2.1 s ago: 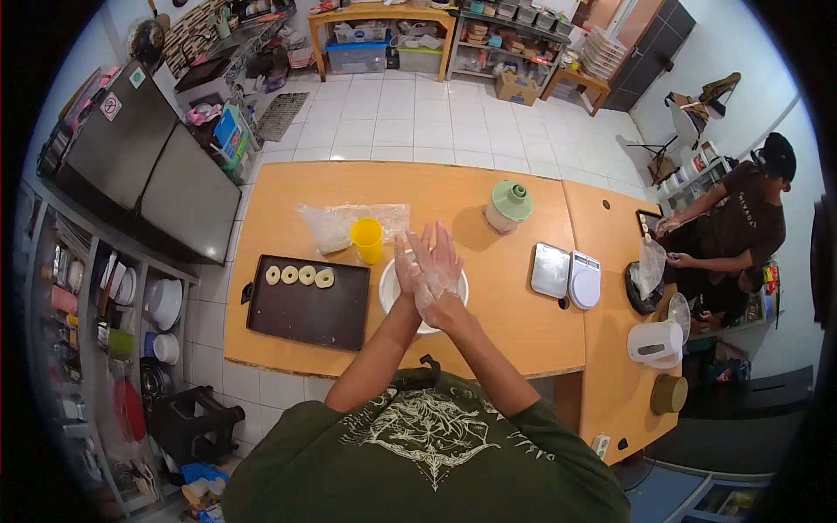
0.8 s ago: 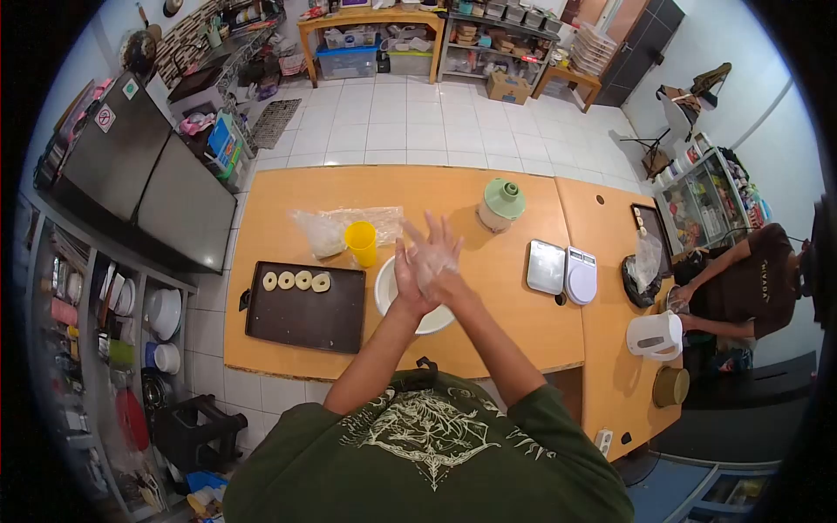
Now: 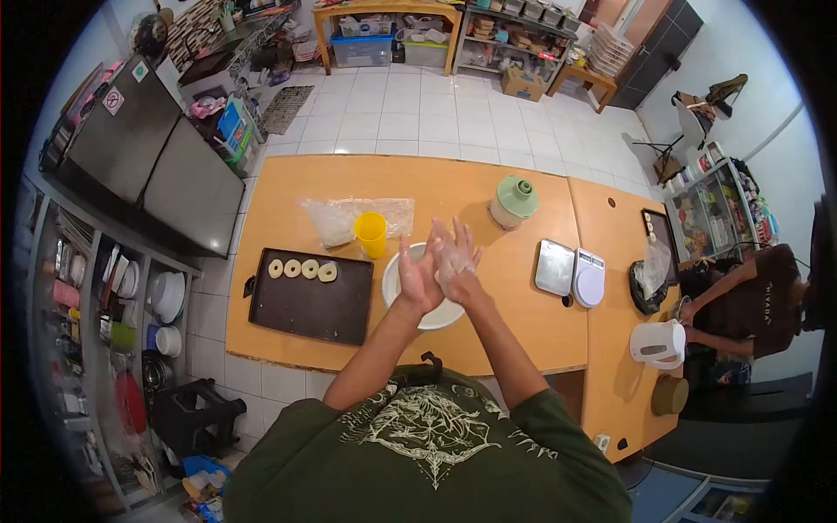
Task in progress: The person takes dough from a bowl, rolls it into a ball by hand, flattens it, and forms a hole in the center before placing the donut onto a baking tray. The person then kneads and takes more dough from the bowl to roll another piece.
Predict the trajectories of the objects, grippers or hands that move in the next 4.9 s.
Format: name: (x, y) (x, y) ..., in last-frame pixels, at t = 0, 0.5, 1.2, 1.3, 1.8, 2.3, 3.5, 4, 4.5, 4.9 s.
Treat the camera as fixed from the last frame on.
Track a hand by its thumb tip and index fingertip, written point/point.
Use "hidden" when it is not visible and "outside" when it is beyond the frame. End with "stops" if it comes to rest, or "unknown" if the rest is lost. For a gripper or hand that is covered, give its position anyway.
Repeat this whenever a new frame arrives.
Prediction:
left hand: (400, 233)/(443, 223) (414, 235)/(460, 225) (399, 231)/(434, 216) (397, 233)/(439, 220) (401, 232)/(459, 224) (403, 231)/(442, 215) (388, 232)/(434, 217) (395, 234)/(444, 219) (405, 233)/(454, 218) (400, 234)/(442, 222)
right hand: (434, 244)/(437, 219) (434, 236)/(442, 206) (414, 261)/(417, 229) (431, 245)/(438, 220) (470, 213)/(465, 186) (440, 235)/(445, 209) (432, 246)/(442, 224) (437, 243)/(442, 218) (442, 234)/(441, 211) (447, 232)/(448, 211)

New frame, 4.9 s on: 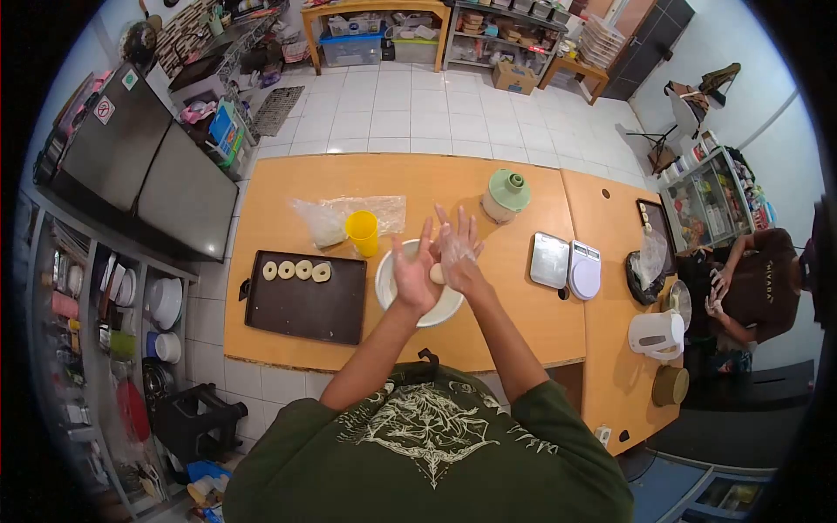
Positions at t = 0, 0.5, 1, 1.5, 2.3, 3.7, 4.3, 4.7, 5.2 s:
small round piece of dough: (437, 273) (431, 271) hidden hidden hidden hidden hidden (419, 276) hidden
left hand: (389, 232)/(432, 219) (394, 237)/(443, 226) (385, 236)/(424, 211) (384, 230)/(417, 210) (379, 234)/(421, 218) (383, 227)/(417, 208) (381, 232)/(425, 218) (377, 236)/(428, 211) (390, 239)/(426, 218)
right hand: (437, 228)/(438, 207) (428, 229)/(431, 206) (408, 250)/(403, 224) (405, 251)/(403, 227) (405, 265)/(404, 235) (398, 268)/(399, 231) (425, 251)/(427, 222) (415, 235)/(415, 195) (417, 251)/(417, 225)

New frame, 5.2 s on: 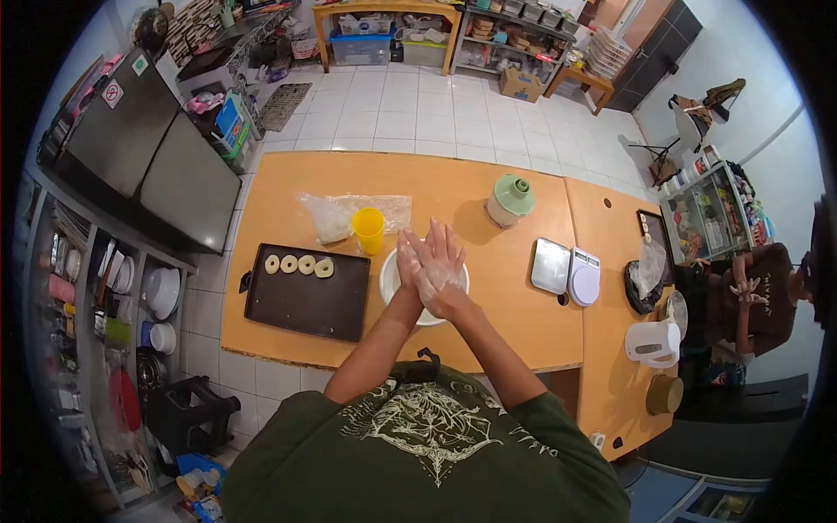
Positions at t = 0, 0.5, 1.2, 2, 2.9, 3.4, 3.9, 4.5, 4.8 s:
small round piece of dough: hidden hidden (433, 276) hidden hidden (410, 269) (424, 267) (440, 264) (434, 267)
left hand: (398, 237)/(434, 217) (396, 236)/(441, 213) (400, 226)/(462, 219) (395, 230)/(442, 222) (384, 234)/(435, 214) (377, 230)/(436, 214) (378, 223)/(427, 206) (407, 232)/(437, 214) (400, 218)/(425, 198)
right hand: (426, 249)/(426, 224) (415, 253)/(420, 222) (458, 216)/(462, 188) (426, 258)/(429, 230) (406, 275)/(404, 235) (459, 223)/(448, 177) (420, 246)/(425, 216) (457, 212)/(448, 188) (446, 232)/(435, 210)

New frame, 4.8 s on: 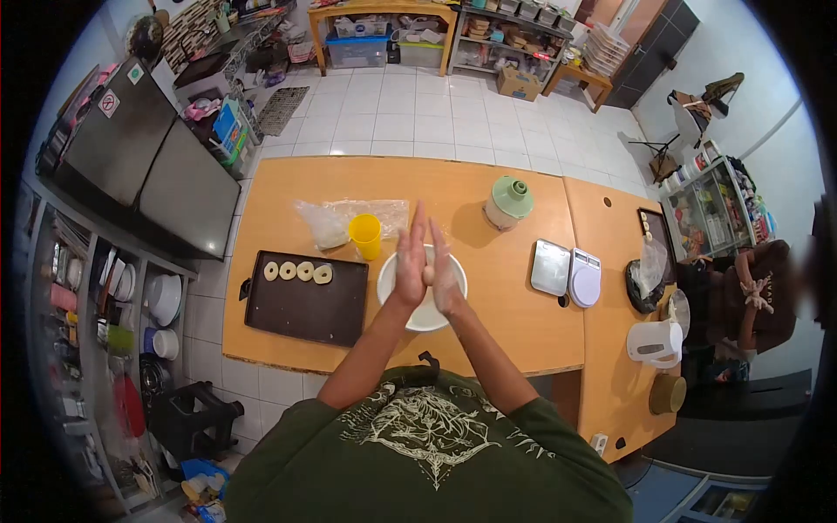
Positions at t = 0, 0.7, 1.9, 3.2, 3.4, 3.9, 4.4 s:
left hand: (394, 226)/(420, 205) (460, 276)/(445, 216) (384, 217)/(422, 200) (372, 243)/(442, 219) (402, 230)/(462, 227) (404, 233)/(461, 224) (379, 228)/(437, 216)
right hand: (441, 239)/(430, 216) (489, 220)/(445, 203) (413, 250)/(420, 212) (394, 285)/(390, 241) (417, 246)/(429, 202) (409, 246)/(419, 206) (417, 294)/(423, 254)

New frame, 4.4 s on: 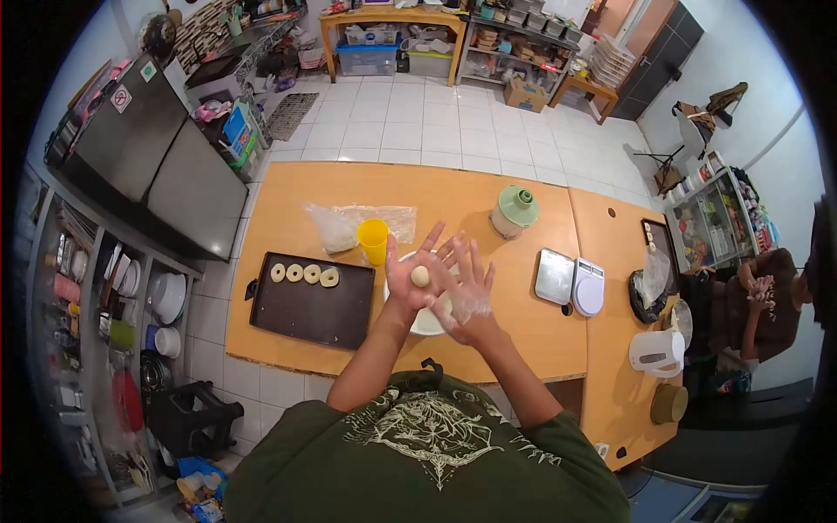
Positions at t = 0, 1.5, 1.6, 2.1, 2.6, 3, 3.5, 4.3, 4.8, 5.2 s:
right hand: (424, 296)/(431, 257) (421, 311)/(434, 274) (421, 313)/(432, 275) (420, 315)/(421, 283) (425, 312)/(431, 276) (422, 309)/(433, 273) (418, 310)/(426, 275) (425, 320)/(429, 287) (425, 312)/(436, 277) (420, 309)/(432, 274)

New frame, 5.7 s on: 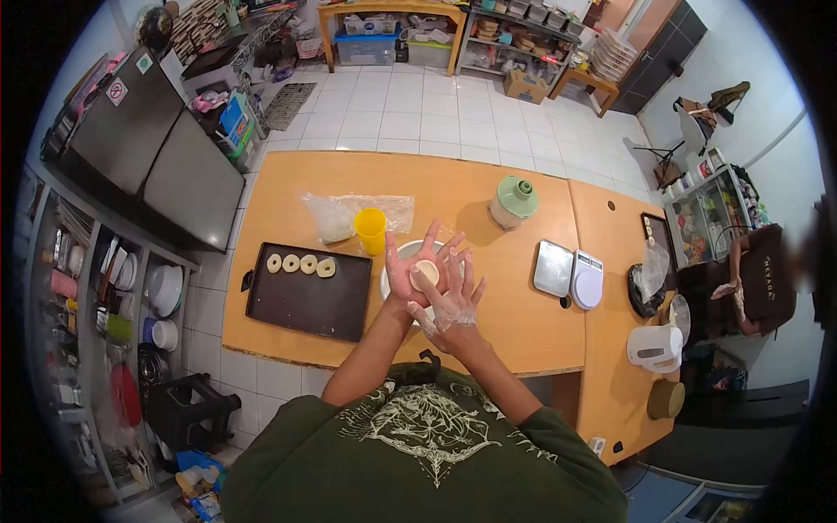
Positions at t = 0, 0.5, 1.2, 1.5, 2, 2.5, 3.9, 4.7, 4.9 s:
small round piece of dough: (425, 275) (422, 273) (420, 274) (420, 275) (418, 279) (413, 276) (413, 281) (406, 286) (407, 292)
left hand: (385, 230)/(439, 219) (382, 229)/(437, 216) (379, 230)/(435, 215) (379, 231)/(433, 215) (379, 234)/(434, 219) (375, 231)/(431, 218) (377, 239)/(434, 225) stops
right hand: (411, 304)/(416, 269) (416, 314)/(414, 281) (421, 306)/(426, 274) (422, 307)/(429, 273) (421, 305)/(432, 269) (420, 290)/(421, 257) (420, 317)/(416, 287) (405, 316)/(416, 285) (408, 325)/(411, 294)

